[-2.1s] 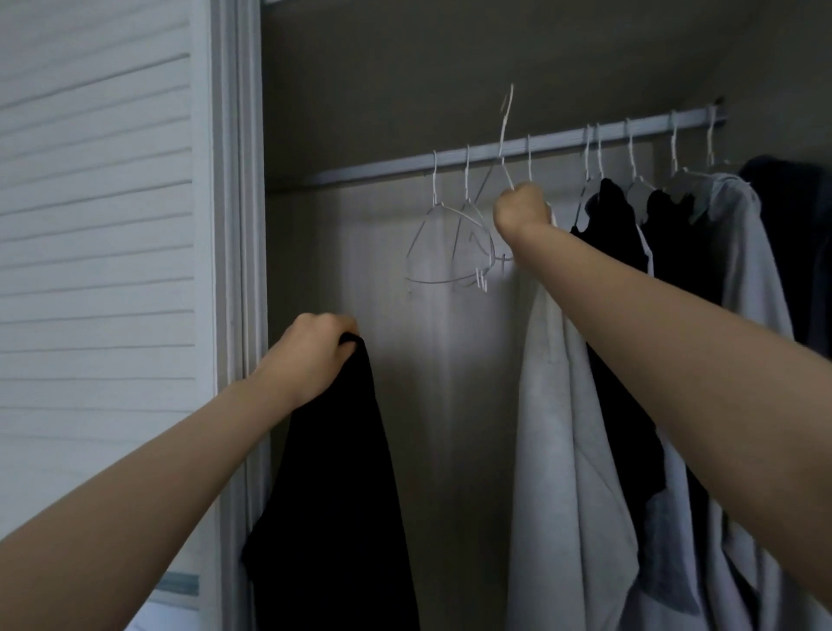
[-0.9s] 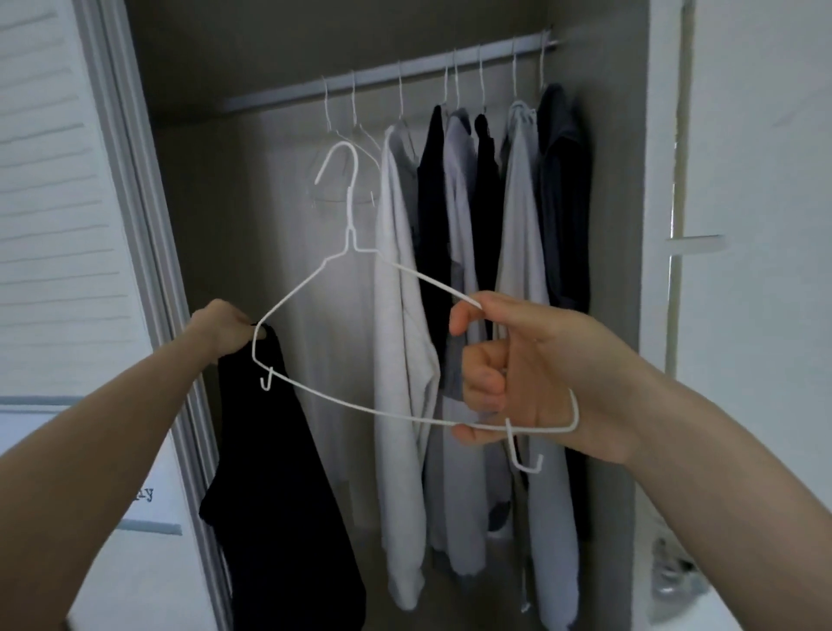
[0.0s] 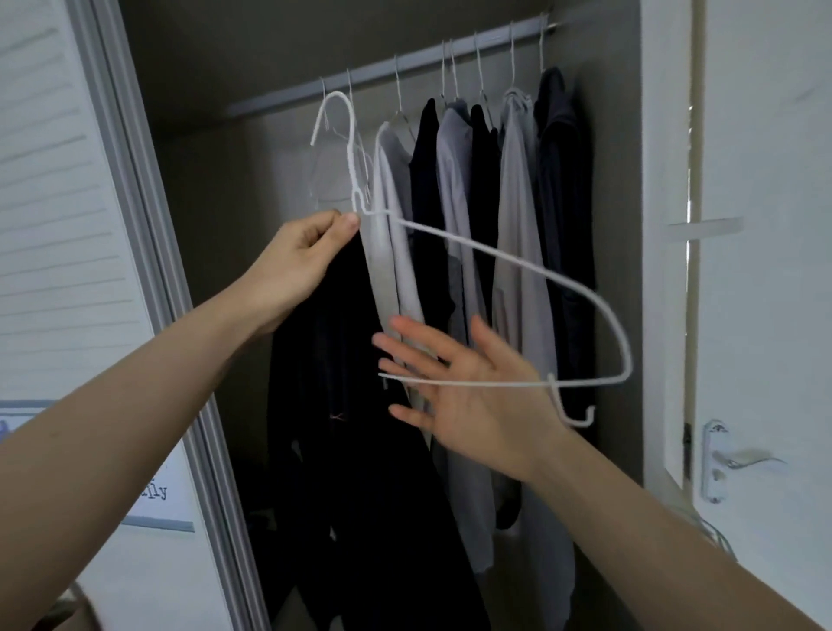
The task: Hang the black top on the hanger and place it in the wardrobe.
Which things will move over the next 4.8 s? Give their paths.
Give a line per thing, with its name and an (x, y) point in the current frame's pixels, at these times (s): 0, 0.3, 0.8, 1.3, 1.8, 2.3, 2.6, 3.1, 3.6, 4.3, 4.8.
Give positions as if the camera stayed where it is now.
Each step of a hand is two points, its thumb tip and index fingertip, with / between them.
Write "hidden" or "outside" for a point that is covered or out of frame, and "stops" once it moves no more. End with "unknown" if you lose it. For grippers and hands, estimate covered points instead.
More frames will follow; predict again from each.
black top: (358, 468) (398, 453) (391, 468) (405, 456) (381, 410) (372, 329) (391, 292) (368, 265) (356, 295) (345, 318) (346, 273)
white wire hanger: (442, 280) (457, 271) (373, 296) (383, 274) (334, 248) (347, 168) (373, 140) (345, 95) (344, 120) stops
left hand: (359, 215)/(343, 255) (381, 214)/(359, 255) (351, 269)/(321, 300) (297, 281)/(275, 312) (295, 275)/(295, 306) (349, 206)/(365, 220) (391, 157)/(409, 174) (340, 164)/(367, 156) (353, 259)/(364, 249) (337, 302)/(346, 296) (296, 401)/(314, 386)
right hand: (458, 315)/(388, 324) (406, 431)/(404, 465) (507, 362)/(512, 380) (504, 307)/(502, 282) (411, 249)/(395, 278) (344, 173)/(341, 198) (356, 143)/(367, 172) (346, 108)/(346, 128) (356, 129)/(356, 142) (345, 182)/(346, 147) (329, 328)/(332, 289)

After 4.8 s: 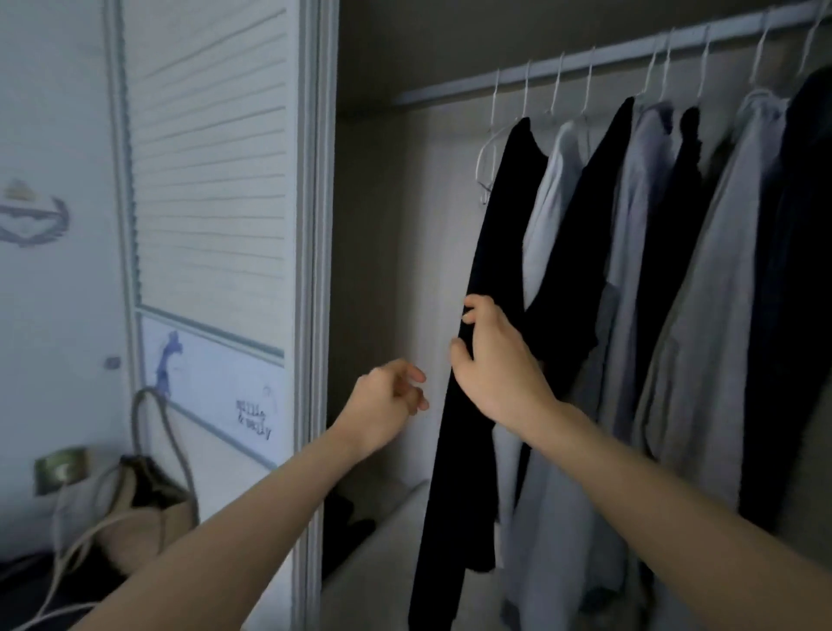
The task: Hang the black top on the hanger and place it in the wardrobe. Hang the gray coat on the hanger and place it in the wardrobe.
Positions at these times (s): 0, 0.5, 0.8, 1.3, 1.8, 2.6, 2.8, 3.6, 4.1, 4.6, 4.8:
left hand: (401, 399)/(422, 390) outside unknown
right hand: (454, 335)/(467, 293) outside unknown

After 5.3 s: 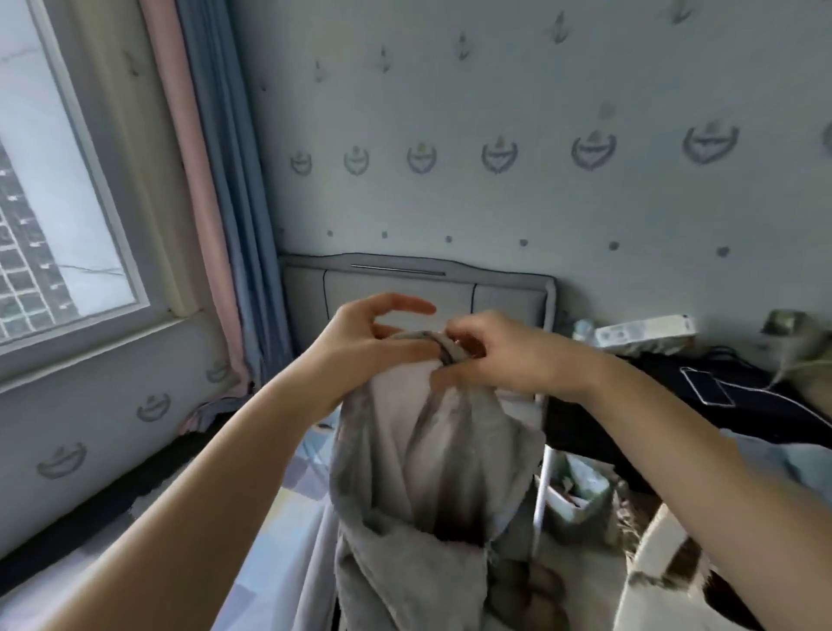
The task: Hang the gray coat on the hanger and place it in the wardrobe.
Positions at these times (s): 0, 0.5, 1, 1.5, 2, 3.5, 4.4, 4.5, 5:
gray zip-up coat: (422, 494) (740, 455) outside outside outside outside outside outside outside
left hand: (438, 352)/(438, 310) (622, 413)/(600, 398) outside outside outside outside outside outside outside
right hand: (423, 379)/(433, 363) (781, 254)/(790, 272) outside outside outside unknown

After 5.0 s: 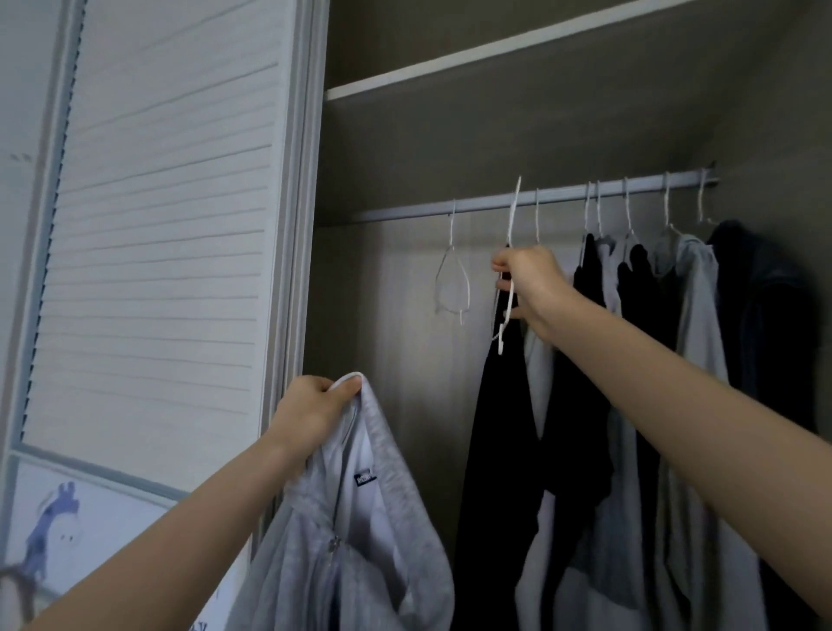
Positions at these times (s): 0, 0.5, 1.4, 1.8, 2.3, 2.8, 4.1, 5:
gray zip-up coat: (345, 533) outside outside outside hidden hidden hidden outside
white wire hanger: (507, 293) (652, 542) hidden hidden hidden hidden hidden (652, 300)
left hand: (359, 374)/(346, 411) (332, 445)/(304, 479) (562, 472)/(501, 533) (624, 519)/(566, 604) outside outside (709, 609)/outside (434, 304)/(422, 332)
right hand: (491, 260)/(495, 259) (664, 453)/(544, 386) unknown

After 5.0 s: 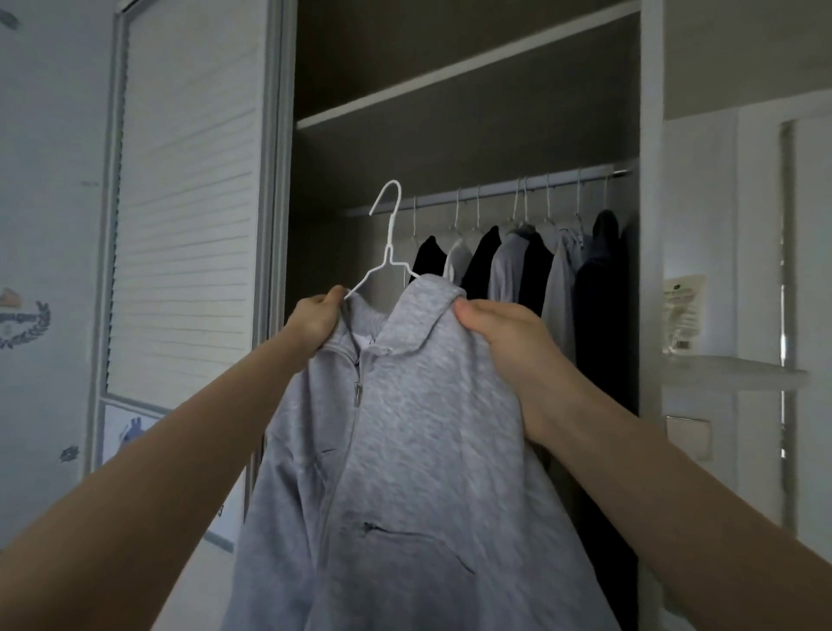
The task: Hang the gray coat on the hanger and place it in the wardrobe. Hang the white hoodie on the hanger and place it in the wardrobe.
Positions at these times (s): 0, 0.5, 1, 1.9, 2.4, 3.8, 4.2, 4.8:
gray zip-up coat: (416, 475) (405, 395) (411, 373) (374, 373) (372, 408) hidden hidden hidden
white wire hanger: (387, 280) (408, 256) (407, 235) (413, 237) (412, 241) hidden hidden hidden
left hand: (340, 284)/(343, 303) (413, 307)/(421, 314) (403, 281)/(412, 284) (374, 338)/(380, 347) (370, 367)/(374, 365) unknown
right hand: (447, 303)/(441, 330) (420, 274)/(418, 289) (405, 247)/(396, 260) (416, 249)/(419, 251) (391, 302)/(406, 282) unknown

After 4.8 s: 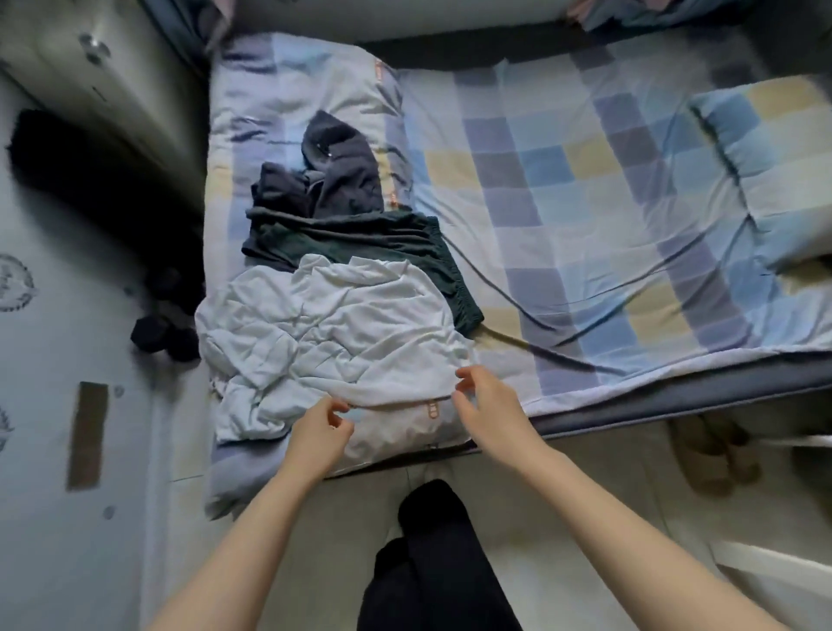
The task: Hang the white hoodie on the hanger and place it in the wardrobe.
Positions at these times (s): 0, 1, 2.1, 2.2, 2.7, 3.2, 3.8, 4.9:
white hoodie: (331, 341) (324, 332) (322, 356) (325, 354) (386, 327) (561, 410) outside hidden
left hand: (346, 424)/(348, 412) (272, 420)/(276, 417) (301, 325)/(300, 274) (295, 377)/(285, 300) (258, 224)/(271, 223) outside unknown
right hand: (455, 388)/(455, 370) (406, 389)/(412, 375) (349, 299)/(357, 306) (350, 275)/(361, 285) (571, 150)/(582, 179) (645, 375)/(671, 326) unknown

